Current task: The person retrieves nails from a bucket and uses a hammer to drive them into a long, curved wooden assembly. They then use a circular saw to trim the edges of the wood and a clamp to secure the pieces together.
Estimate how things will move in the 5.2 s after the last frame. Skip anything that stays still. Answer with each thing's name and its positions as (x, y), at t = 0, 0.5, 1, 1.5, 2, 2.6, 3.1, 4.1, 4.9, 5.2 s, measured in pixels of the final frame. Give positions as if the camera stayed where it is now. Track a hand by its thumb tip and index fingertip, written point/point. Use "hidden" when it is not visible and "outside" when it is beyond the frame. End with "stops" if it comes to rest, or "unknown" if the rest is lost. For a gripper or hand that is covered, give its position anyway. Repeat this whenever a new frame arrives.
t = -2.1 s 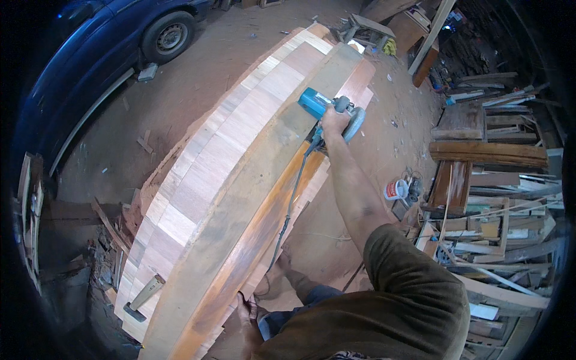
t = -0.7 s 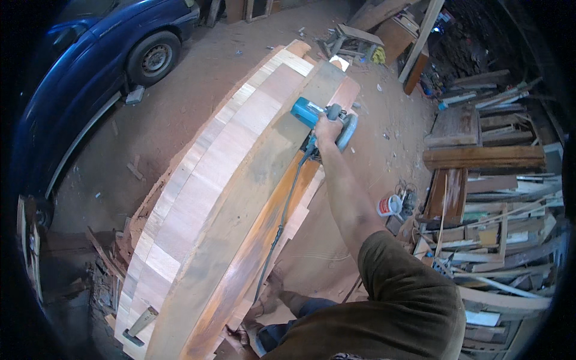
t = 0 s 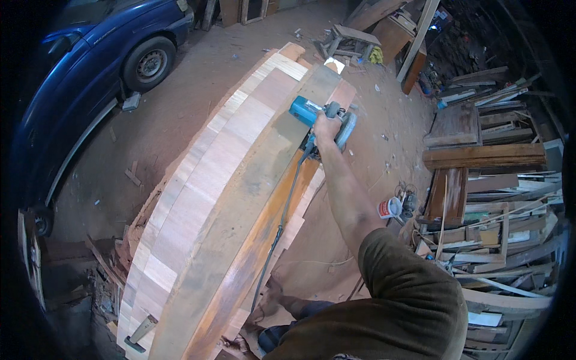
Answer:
teal circular saw: (322, 120) (325, 113) (328, 109) (332, 106) (334, 103) (335, 98) (338, 92) (372, 144) stops
long stepped wood offcut: (284, 238) (284, 238) (284, 238) (284, 238) (284, 238) (284, 238) (236, 320) outside (206, 311) (218, 241)
left hand: (224, 334)/(221, 330) (217, 339)/(217, 332) (213, 341)/(216, 329) (213, 334)/(217, 325) (215, 331)/(218, 324) (215, 335)/(218, 327) (215, 339)/(219, 324) outside outside outside
right hand: (322, 111)/(325, 112) (324, 106)/(327, 109) (325, 102)/(329, 105) (324, 98)/(330, 102) (326, 94)/(332, 98) (328, 87)/(333, 92) (334, 78)/(339, 87) (251, 320)/(243, 308) outside outside

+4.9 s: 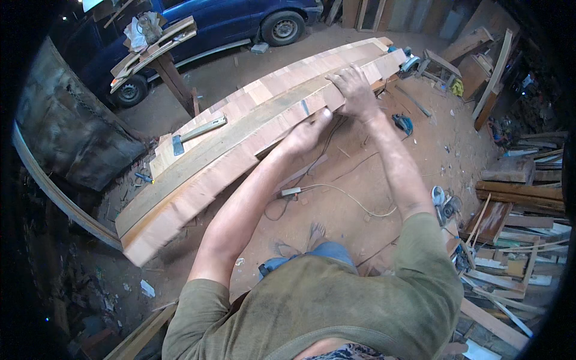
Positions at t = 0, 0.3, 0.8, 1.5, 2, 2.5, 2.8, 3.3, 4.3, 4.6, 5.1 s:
long stepped wood offcut: (275, 130) (316, 88) (319, 8) (438, 52) (352, 90) (338, 143) (341, 190) (327, 205) (315, 152) (300, 132) (297, 95)
thin wood strip: (304, 171) (304, 171) (304, 171) (304, 171) (304, 171) (304, 171) (304, 171) (299, 168) (258, 135) (238, 136) (235, 86)
left hand: (333, 119)/(326, 125) (280, 153)/(258, 112) (237, 14)/(224, 8) outside (358, 69)/(358, 74) (336, 118)/(346, 129) (289, 185)/(288, 197) (272, 191)/(269, 186) (238, 172)/(237, 167) (204, 137)/(207, 128) (210, 83)/(213, 74)
right hand: (332, 101)/(329, 77) (378, 73)/(370, 54) (406, 24)/(417, 20) (474, 20)/(459, 30) (384, 27)/(386, 34) (335, 152)/(339, 146) (323, 198)/(329, 196) (310, 216)/(314, 216) (338, 190)/(350, 178) (339, 176)/(354, 161) (333, 155)/(348, 137)

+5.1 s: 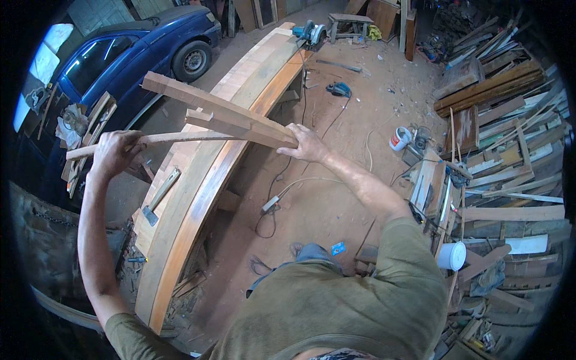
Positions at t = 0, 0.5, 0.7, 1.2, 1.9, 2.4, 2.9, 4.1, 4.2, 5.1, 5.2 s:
long stepped wood offcut: (225, 115) (282, 112) (280, 125) (177, 253) (134, 321) (164, 343) outside hidden hidden hidden hidden
thin wood strip: (157, 139) (167, 92) (178, 155) (186, 256) (122, 328) outside outside hidden hidden hidden hidden
left hand: (139, 147)/(138, 138) (162, 113)/(160, 125) (176, 161)/(184, 169) (172, 261)/(184, 246) (141, 320)/(146, 315) (161, 341)/(169, 340) outside (190, 317)/(196, 321) (187, 305)/(192, 311) (156, 219)/(155, 221) (151, 239)/(149, 241)
right hand: (280, 152)/(284, 128) (276, 136)/(290, 127) (271, 138)/(275, 136) (175, 266)/(174, 235) (155, 333)/(144, 317) outside (135, 349)/(137, 348) (115, 340)/(111, 331) outside/(107, 350) (148, 107)/(151, 88) (208, 93)/(213, 78)

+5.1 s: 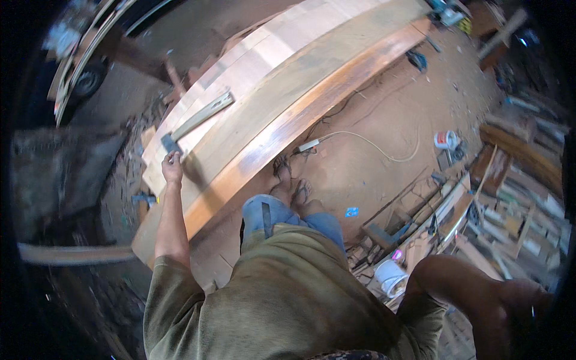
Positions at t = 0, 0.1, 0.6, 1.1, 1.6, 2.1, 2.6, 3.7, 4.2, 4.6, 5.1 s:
hatchet-style hammer with wooden handle: (196, 120) (196, 120) (196, 120) (196, 120) (196, 120) (196, 120) (196, 120) (201, 88) (263, 85) (426, 165) (427, 249)
black spring clamp with yellow tips: (144, 199) (144, 199) (144, 199) (161, 191) (104, 194) (255, 200) (399, 243) hidden (411, 268) stops
dark pencil: hidden (528, 255) (297, 180) (210, 183) (178, 180) (275, 227) hidden hidden hidden hidden hidden
left hand: (177, 152)/(174, 152) (168, 180)/(163, 180) (131, 196)/(139, 200) (138, 185)/(151, 182) (92, 198)/(101, 178) (173, 188)/(190, 172) (223, 194)/(225, 187) (202, 85)/(215, 89) (263, 82)/(266, 88) (423, 176)/(414, 175) (409, 135)/(400, 132)
right hand: (507, 334)/(531, 313) (512, 234)/(526, 215) (297, 190)/(293, 183) (214, 188)/(218, 179) (172, 192)/(178, 187) (251, 223)/(248, 223) (398, 256)/(391, 254) (335, 155)/(327, 152) (344, 119)/(326, 128) (418, 159)/(408, 156) (430, 254)/(427, 249)

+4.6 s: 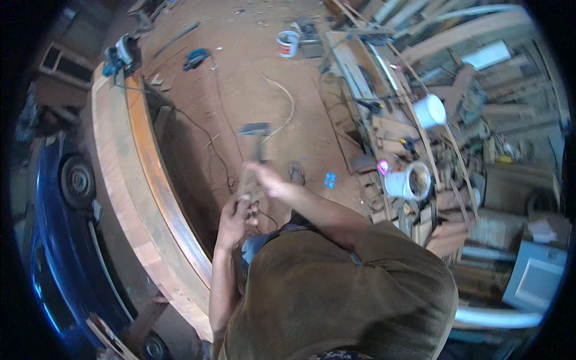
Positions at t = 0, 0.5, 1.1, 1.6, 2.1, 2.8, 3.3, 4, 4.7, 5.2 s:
teal circular saw: (120, 57) (120, 57) (120, 57) (126, 53) (221, 58) (415, 118) (397, 103) (393, 123) hidden hidden
hatchet-style hammer with wooden handle: (250, 166) (390, 130) hidden hidden hidden hidden hidden hidden hidden hidden
dark pencil: hidden hidden (158, 39) (114, 50) (218, 33) hidden hidden hidden hidden hidden
metal pincers: hidden hidden hidden hidden hidden hidden hidden hidden (174, 33) (116, 91)
left hand: (248, 197)/(252, 195) (215, 179)/(215, 180) (131, 139)/(125, 140) (124, 141)/(122, 144) (124, 151)/(121, 155) (171, 140)/(182, 153) (209, 109)/(210, 121) (258, 75)/(251, 73) (181, 34)/(180, 36) (108, 90)/(120, 89)
right hand: (249, 162)/(247, 168) (399, 127)/(392, 128) (148, 48)/(154, 51) (113, 51)/(122, 46) (210, 35)/(209, 40) (396, 100)/(398, 102) (409, 115)/(412, 110) (436, 164)/(436, 176) (184, 15)/(188, 24) (125, 83)/(126, 81)

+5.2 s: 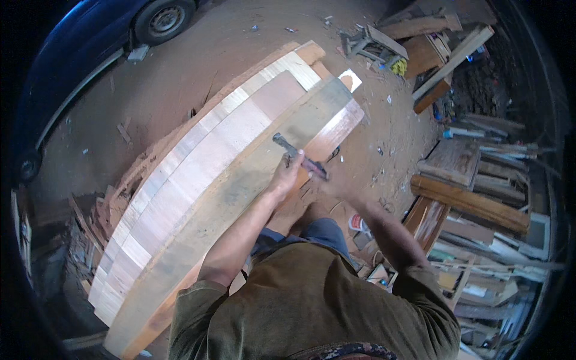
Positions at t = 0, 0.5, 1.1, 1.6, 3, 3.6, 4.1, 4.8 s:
metal pincers: (299, 155) (331, 101) (321, 97) (317, 100) (322, 104) (327, 111) (332, 148) (334, 177)
long tan and orange guide board: (239, 193) (239, 193) (239, 193) (239, 193) (239, 193) (239, 193) (239, 193) (259, 198)
left hand: (301, 151)/(301, 157) (265, 144)/(255, 138) (265, 143)/(254, 138) (265, 144)/(253, 140) (266, 145)/(257, 139) (265, 143)/(257, 139) (199, 205)/(192, 204) (186, 231)/(181, 234)
right hand: (312, 176)/(313, 168) (353, 101)/(344, 95) (337, 89)/(339, 87) (334, 92)/(337, 91) (341, 100)/(335, 91) (351, 115)/(342, 105) (328, 170)/(330, 162) (322, 178)/(319, 178)

